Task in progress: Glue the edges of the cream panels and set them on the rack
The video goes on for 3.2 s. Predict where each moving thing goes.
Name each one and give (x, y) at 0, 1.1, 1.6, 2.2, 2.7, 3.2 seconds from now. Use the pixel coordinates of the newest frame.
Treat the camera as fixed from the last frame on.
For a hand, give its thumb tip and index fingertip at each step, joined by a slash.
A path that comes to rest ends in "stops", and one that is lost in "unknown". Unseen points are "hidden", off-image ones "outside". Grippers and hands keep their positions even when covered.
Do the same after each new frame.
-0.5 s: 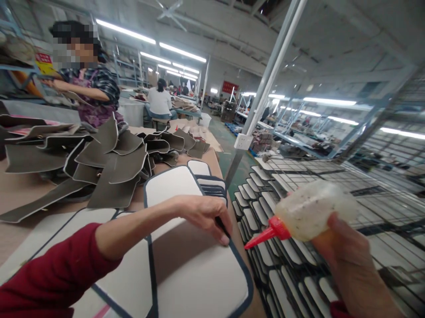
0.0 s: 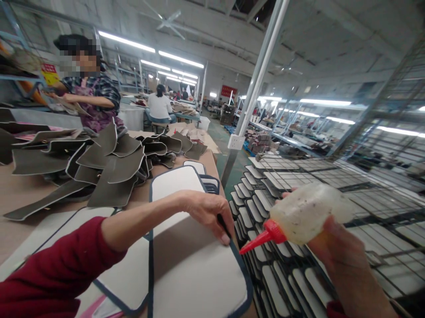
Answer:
glue bottle with red nozzle: (305, 215) (291, 211) (307, 208) (279, 202) (280, 212) (285, 219)
cream panel with dark edging: (191, 247) (182, 253) (184, 259) (169, 268) (176, 273) (176, 273)
left hand: (231, 252)/(237, 252) (219, 252)/(227, 254) (223, 261)/(229, 261) (213, 262)/(214, 255) (220, 273)/(225, 261) (223, 280)/(226, 268)
right hand: (333, 209)/(306, 189) (307, 208)/(292, 195) (331, 202)/(309, 183) (291, 195)/(282, 188) (293, 204)/(282, 193) (300, 213)/(286, 200)

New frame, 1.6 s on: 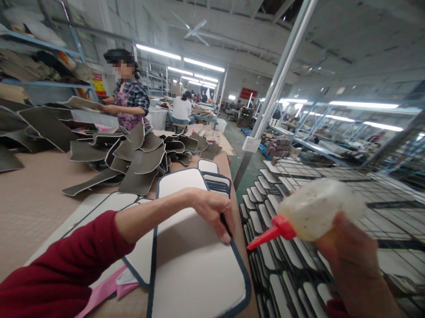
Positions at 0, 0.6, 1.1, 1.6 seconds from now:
glue bottle with red nozzle: (317, 210) (289, 203) (289, 213) (293, 220)
cream panel with dark edging: (194, 243) (180, 248) (184, 253) (185, 253)
left hand: (228, 248)/(234, 250) (219, 246)/(221, 243) (225, 255)/(230, 249) (227, 260)/(230, 255)
right hand: (342, 205)/(323, 186) (302, 197)/(294, 190) (302, 205)/(293, 195) (309, 214)/(297, 202)

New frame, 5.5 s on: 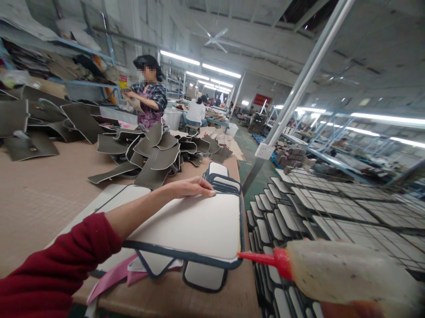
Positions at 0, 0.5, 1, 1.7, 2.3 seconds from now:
glue bottle with red nozzle: (342, 274) (342, 270) (342, 267) (325, 251) (316, 246)
cream panel with dark edging: (186, 225) (185, 227) (193, 233) (190, 237) (187, 242)
left hand: (218, 196)/(212, 202) (217, 189)/(213, 195) (218, 190)/(211, 194) (218, 192)/(207, 196) (217, 188)/(207, 193)

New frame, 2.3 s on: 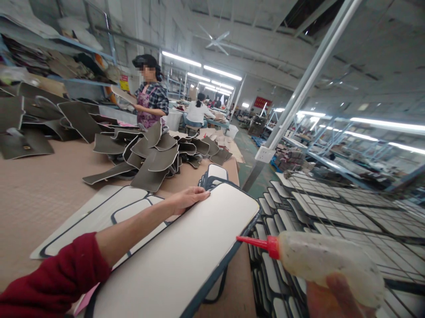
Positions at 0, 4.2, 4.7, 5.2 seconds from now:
cream panel with dark edging: (183, 252) (219, 201) (220, 194) (225, 190)
left hand: (216, 194)/(206, 198) (222, 162)/(222, 165) (218, 159)/(217, 161) (216, 157)/(215, 159)

